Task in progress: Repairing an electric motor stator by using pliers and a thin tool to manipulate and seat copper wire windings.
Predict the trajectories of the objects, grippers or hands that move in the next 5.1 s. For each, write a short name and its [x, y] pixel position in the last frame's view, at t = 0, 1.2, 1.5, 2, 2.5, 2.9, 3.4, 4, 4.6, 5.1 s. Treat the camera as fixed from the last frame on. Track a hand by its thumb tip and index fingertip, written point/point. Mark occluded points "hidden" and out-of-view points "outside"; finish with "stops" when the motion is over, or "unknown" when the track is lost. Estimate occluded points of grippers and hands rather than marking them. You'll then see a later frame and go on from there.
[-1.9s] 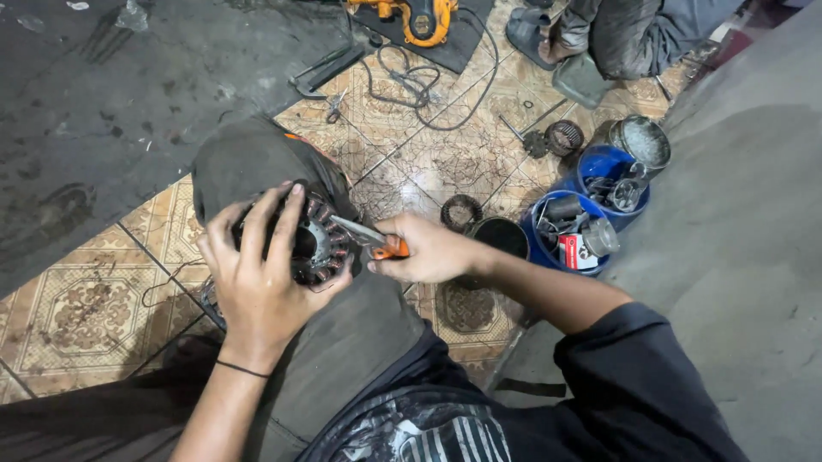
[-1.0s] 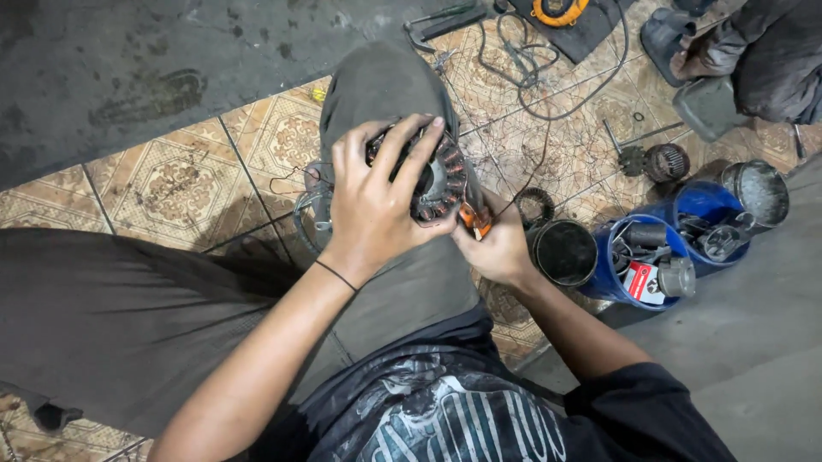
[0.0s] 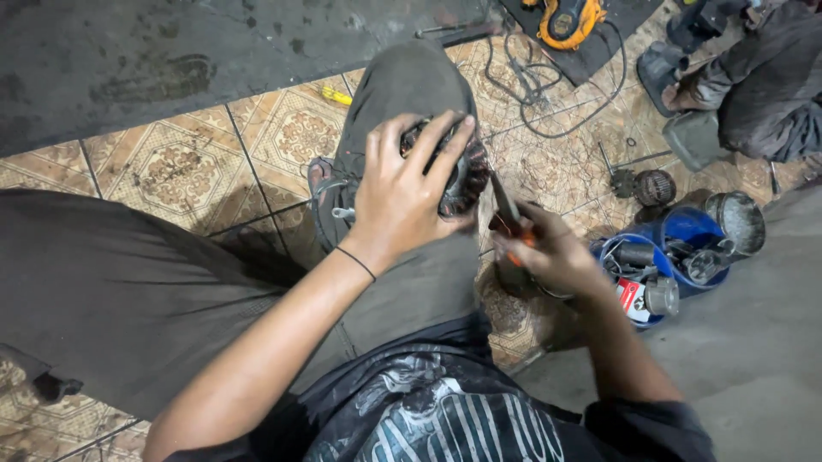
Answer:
orange-handled needle-nose pliers: [511, 221] [500, 187] [488, 201] [489, 197] [535, 181] [545, 160] [546, 163] [518, 161] [511, 192] [508, 204]
left hand: [466, 211]/[469, 124] [474, 214]/[462, 123] [471, 211]/[464, 125] [491, 215]/[470, 126] [473, 214]/[465, 124] [477, 217]/[467, 128] [451, 208]/[464, 130] [479, 223]/[467, 127] [461, 218]/[470, 130] [463, 213]/[472, 126]
right hand: [492, 247]/[486, 218] [490, 216]/[493, 224] [480, 216]/[474, 203] [475, 206]/[484, 201] [546, 205]/[523, 195] [561, 184]/[546, 184] [567, 192]/[564, 193] [539, 195]/[541, 197] [522, 218]/[510, 213] [495, 226]/[520, 225]

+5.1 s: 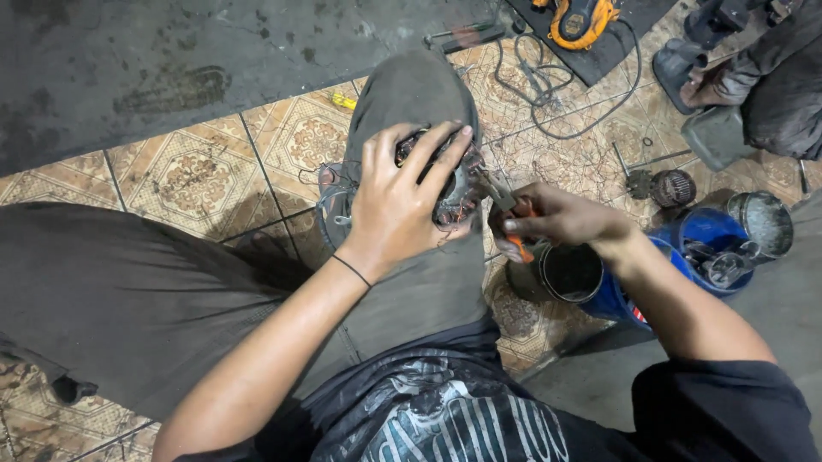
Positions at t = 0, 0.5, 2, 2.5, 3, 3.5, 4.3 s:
orange-handled needle-nose pliers: [510, 209] [502, 215] [492, 225] [502, 226] [521, 201] [536, 209] [507, 239]
left hand: [464, 219]/[469, 133] [490, 216]/[482, 128] [488, 217]/[467, 128] [485, 207]/[469, 131] [482, 208]/[468, 133] [462, 218]/[469, 131] [466, 234]/[461, 132]
right hand: [497, 231]/[522, 230] [482, 222]/[498, 246] [471, 230]/[468, 228] [481, 231]/[475, 220] [517, 200]/[519, 201] [538, 237]/[532, 221] [498, 258]/[496, 262]

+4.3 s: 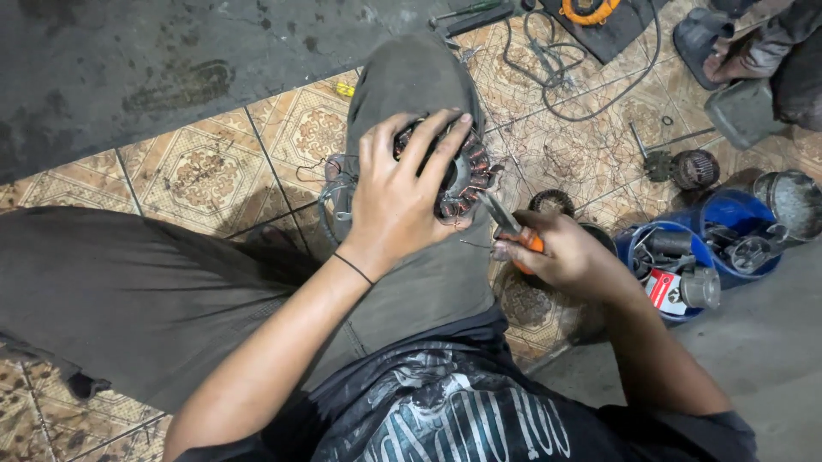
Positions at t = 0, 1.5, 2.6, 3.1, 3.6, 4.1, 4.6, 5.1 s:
orange-handled needle-nose pliers: [515, 230] [607, 203] [511, 212] [501, 218] [505, 172] [510, 206] [505, 201] [501, 204]
left hand: [472, 226]/[463, 121] [468, 225]/[459, 122] [471, 221]/[459, 123] [482, 207]/[460, 126] [482, 207]/[461, 128] [482, 204]/[458, 127] [487, 206]/[463, 127] [490, 205]/[466, 128]
right hand: [506, 250]/[503, 254] [597, 224]/[600, 238] [487, 220]/[490, 215] [480, 218]/[475, 206] [490, 185]/[503, 160] [499, 229]/[492, 219] [492, 222]/[500, 229] [495, 229]/[485, 218]

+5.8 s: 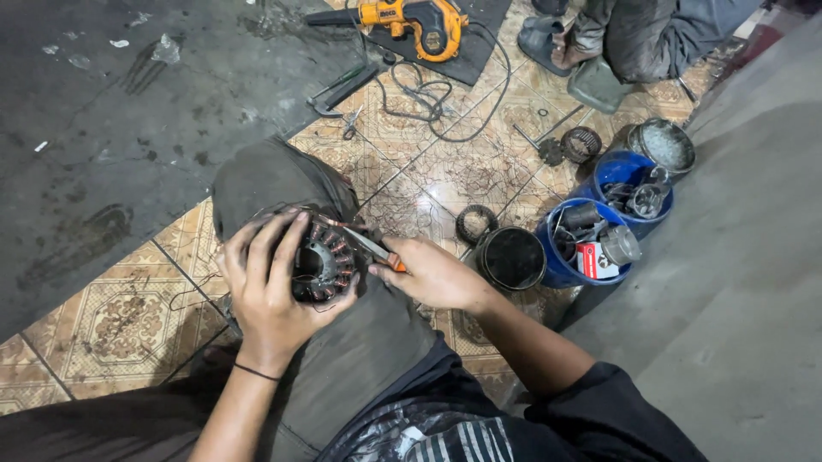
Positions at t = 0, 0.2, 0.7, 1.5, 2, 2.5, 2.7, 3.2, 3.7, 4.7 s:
round motor stator with copper windings: [303, 258] [302, 258] [302, 257] [301, 261] [302, 261] [304, 261] [301, 262] [214, 283] [0, 373] [125, 298]
orange-handled needle-nose pliers: [384, 255] [384, 254] [385, 251] [384, 253] [384, 256] [384, 257] [384, 257] [384, 269] [194, 226] [334, 94]
left hand: [355, 273]/[304, 219] [356, 270]/[304, 217] [359, 269]/[308, 213] [359, 274]/[305, 215] [357, 272]/[306, 215] [356, 277]/[301, 208] [355, 274]/[297, 213] [271, 291]/[144, 237] outside [62, 298]/[101, 268]
right hand: [372, 272]/[379, 272] [373, 269]/[378, 268] [379, 274]/[379, 264] [363, 265]/[371, 263] [361, 268]/[370, 264] [358, 269]/[368, 263] [360, 271]/[370, 264] [356, 275]/[361, 276] [155, 214]/[191, 224] [310, 82]/[325, 103]

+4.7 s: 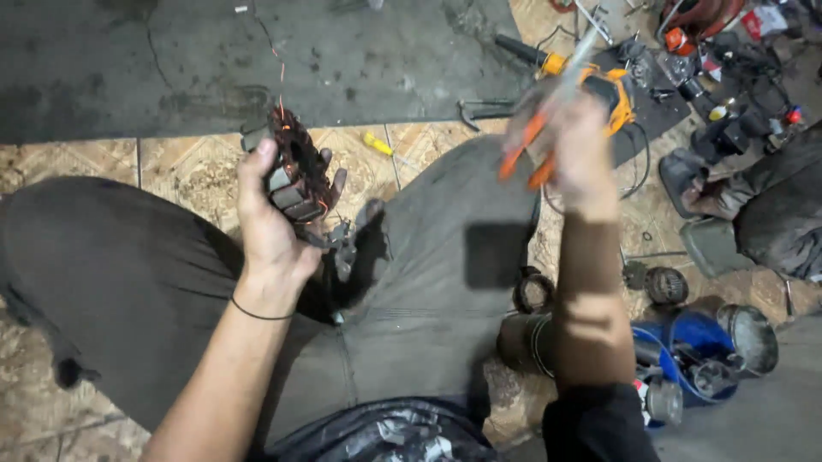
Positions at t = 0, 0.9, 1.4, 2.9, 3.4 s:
round motor stator with copper windings: [295, 171] outside outside outside outside
orange-handled needle-nose pliers: [550, 115] [345, 24] [297, 17] [326, 12] [330, 31]
left hand: [265, 142]/[290, 136] outside outside outside outside
right hand: [540, 95]/[535, 117] [316, 15]/[326, 26] [282, 33]/[271, 22] [296, 12]/[302, 20] [303, 33]/[309, 34]

